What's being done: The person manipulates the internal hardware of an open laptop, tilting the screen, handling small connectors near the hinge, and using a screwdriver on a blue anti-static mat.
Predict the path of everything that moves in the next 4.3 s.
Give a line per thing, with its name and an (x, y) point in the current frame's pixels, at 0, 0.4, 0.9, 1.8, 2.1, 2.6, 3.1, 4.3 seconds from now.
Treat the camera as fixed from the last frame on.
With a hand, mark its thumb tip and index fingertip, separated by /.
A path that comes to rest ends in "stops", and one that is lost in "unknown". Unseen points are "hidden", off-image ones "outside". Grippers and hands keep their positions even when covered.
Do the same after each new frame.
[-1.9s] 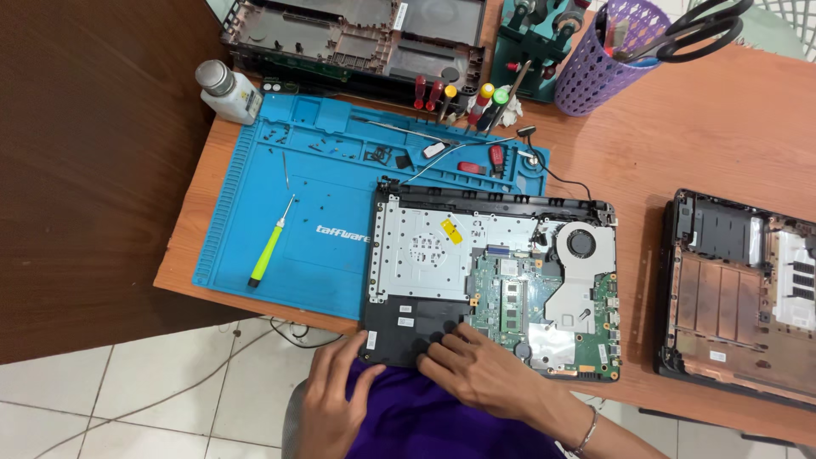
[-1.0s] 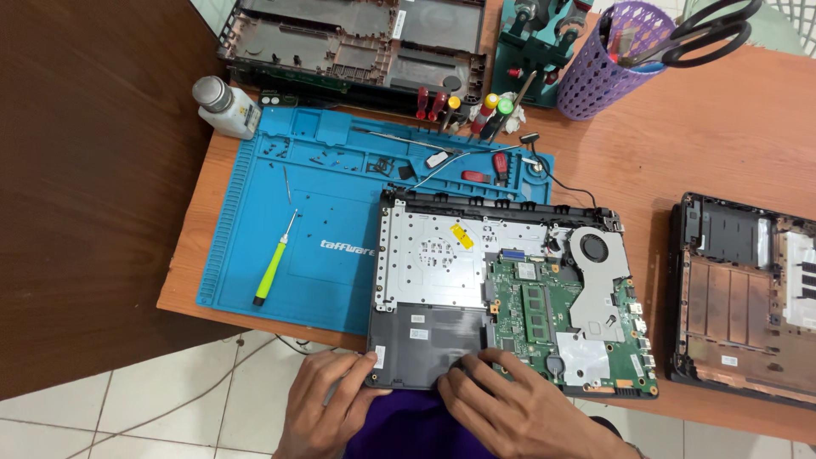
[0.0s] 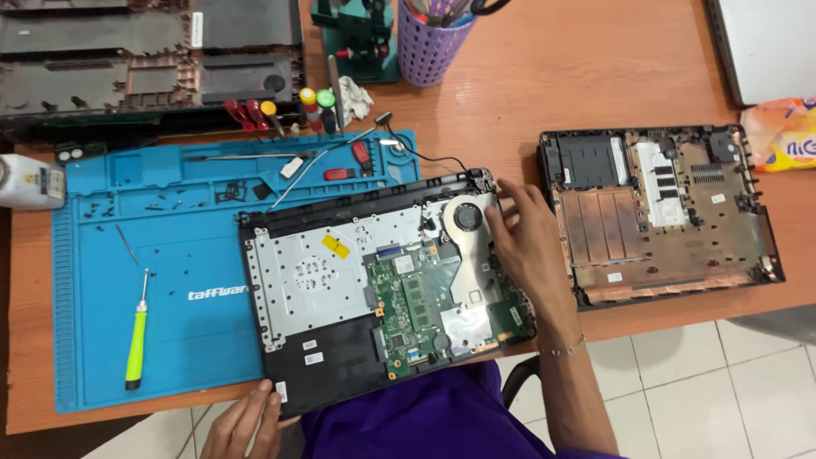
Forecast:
laptop base with exposed green motherboard: (383, 288) (385, 278) (382, 281) (393, 281) (399, 288) (411, 301) (423, 302) (456, 305)
left hand: (276, 409)/(277, 395) (288, 412)/(279, 396) (282, 403)/(266, 392) (440, 374)/(424, 329) (450, 377)/(450, 341) (457, 390)/(467, 372) (463, 389)/(475, 366) (490, 374)/(504, 347)
right hand: (487, 209)/(499, 183) (484, 183)/(497, 172) (499, 199)/(507, 187) (518, 280)/(542, 250) (520, 282)/(546, 247) (569, 329)/(557, 298) (518, 346)/(514, 324) (525, 343)/(523, 322)

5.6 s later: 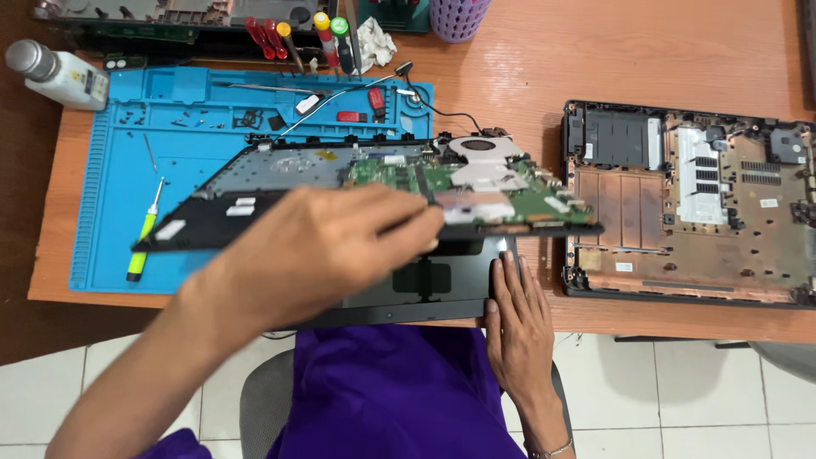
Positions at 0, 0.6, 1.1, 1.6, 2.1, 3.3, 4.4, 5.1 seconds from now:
laptop base with exposed green motherboard: (376, 189) (378, 234) (371, 237) (377, 237) (352, 221) (377, 240) stops
left hand: (398, 243)/(421, 220) (408, 334)/(416, 315) (406, 330)/(406, 317) (402, 330)/(404, 314) (399, 309)/(399, 282) (401, 332)/(401, 319) (239, 167)/(231, 160) (262, 219)/(242, 215)
right hand: (494, 301)/(499, 262) (556, 263)/(561, 247) (270, 164)/(258, 124) (263, 169)/(263, 142) (329, 119)/(322, 78) (501, 331)/(474, 281) (497, 307)/(505, 259) (502, 270)/(534, 234)

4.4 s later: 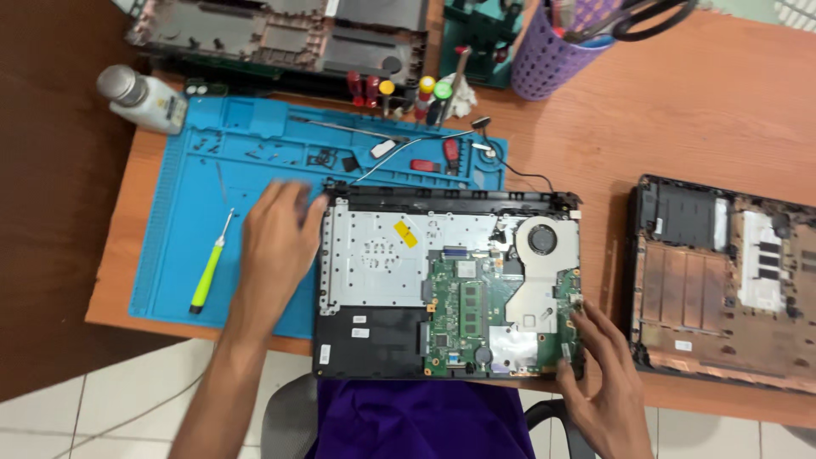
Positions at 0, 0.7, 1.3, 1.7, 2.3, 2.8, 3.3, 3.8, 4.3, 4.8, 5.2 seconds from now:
laptop base with exposed green motherboard: (447, 283) (432, 282) (443, 285) (450, 289) (441, 296) (438, 307) (460, 311) (597, 258) (615, 257) (655, 270) (719, 278)
left hand: (324, 200)/(313, 191) (341, 254)/(316, 245) (340, 251)/(313, 244) (342, 258)/(314, 244) (321, 267)/(315, 246) (328, 281)/(311, 256) (362, 285)/(346, 247) (571, 222)/(564, 193) (612, 245)/(592, 208) (623, 253)/(609, 210) (471, 218)/(473, 212)
right hand: (562, 362)/(576, 315) (575, 329)/(606, 293) (582, 325)/(602, 293) (590, 320)/(606, 292) (618, 326)/(617, 292) (618, 327)/(618, 294) (671, 355)/(678, 315) outside outside outside (603, 269)/(631, 228)

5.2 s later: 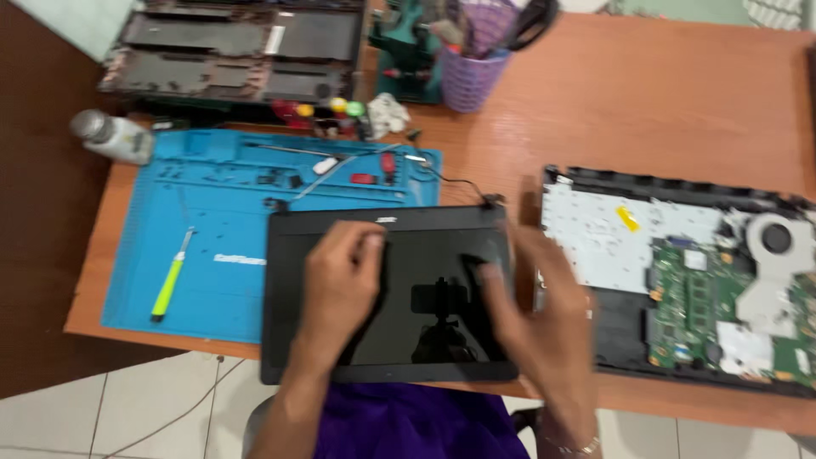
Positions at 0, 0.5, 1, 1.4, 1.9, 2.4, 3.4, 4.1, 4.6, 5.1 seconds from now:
black Acer laptop screen with hinges: (389, 295) (376, 299) (378, 301) (382, 301) (381, 298) (380, 299) (376, 297) (372, 298) (364, 294) (361, 293)
left hand: (375, 237)/(380, 232) (244, 205)/(246, 194) (245, 195)/(247, 214) (266, 200)/(237, 225) (267, 205)/(245, 225) (269, 212)/(248, 229) (264, 212)/(247, 239) (255, 210)/(254, 235) (241, 210)/(249, 215) (247, 217)/(253, 209)
right hand: (489, 272)/(509, 230) (271, 227)/(283, 204) (250, 227)/(271, 227) (259, 227)/(277, 224) (257, 225)/(277, 225) (253, 224)/(274, 226) (255, 225)/(274, 226) (259, 225)/(277, 225) (262, 218)/(269, 214) (262, 219)/(269, 214)

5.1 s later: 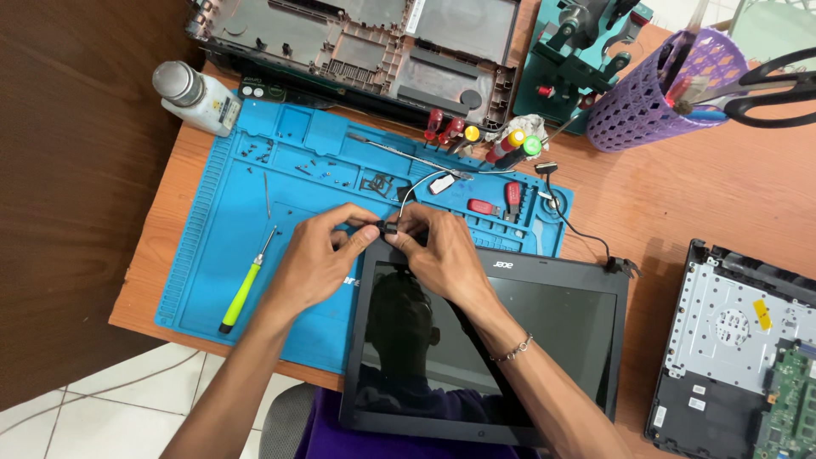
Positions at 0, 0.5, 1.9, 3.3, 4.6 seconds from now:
laptop base with exposed green motherboard: (770, 366) (770, 366) (770, 366) (603, 384) (476, 357)
black Acer laptop screen with hinges: (485, 344) (484, 342) (529, 365) (529, 365) hidden
left hand: (376, 231)/(377, 219) (373, 236)/(370, 235) (566, 314)/(549, 326) (485, 380)/(475, 353) (357, 339)/(349, 313)
right hand: (389, 235)/(394, 228) (390, 239)/(396, 233) (697, 349)/(689, 361) outside (656, 419)/(660, 378)

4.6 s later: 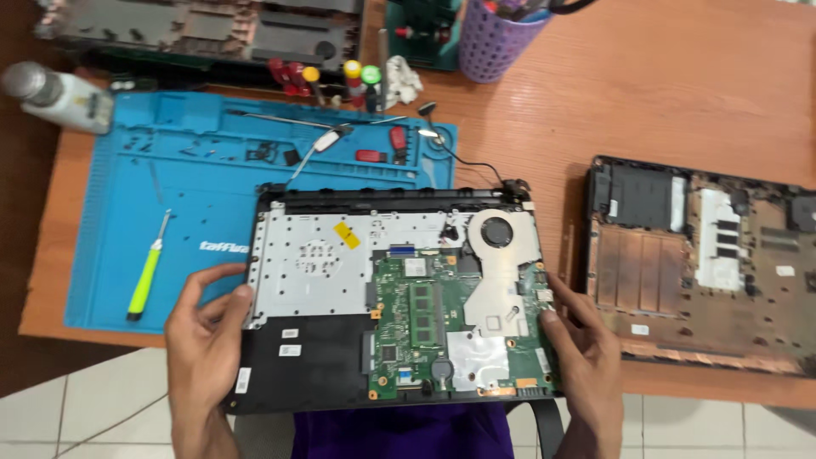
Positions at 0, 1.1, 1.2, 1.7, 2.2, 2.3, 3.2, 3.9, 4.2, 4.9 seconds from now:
left hand: (247, 288)/(241, 267) (261, 299)/(249, 295) (260, 296)/(248, 292) (249, 213)/(239, 188) (269, 215)/(264, 182) (268, 213)/(260, 181) (252, 194)/(257, 186) (267, 192)/(253, 208) (265, 197)/(256, 205) (268, 201)/(256, 205)
right hand: (547, 313)/(551, 277) (532, 308)/(543, 278) (529, 308)/(541, 277) (516, 311)/(543, 281) (328, 250)/(330, 200) (298, 215)/(298, 175) (277, 207)/(300, 198) (292, 208)/(299, 203) stops

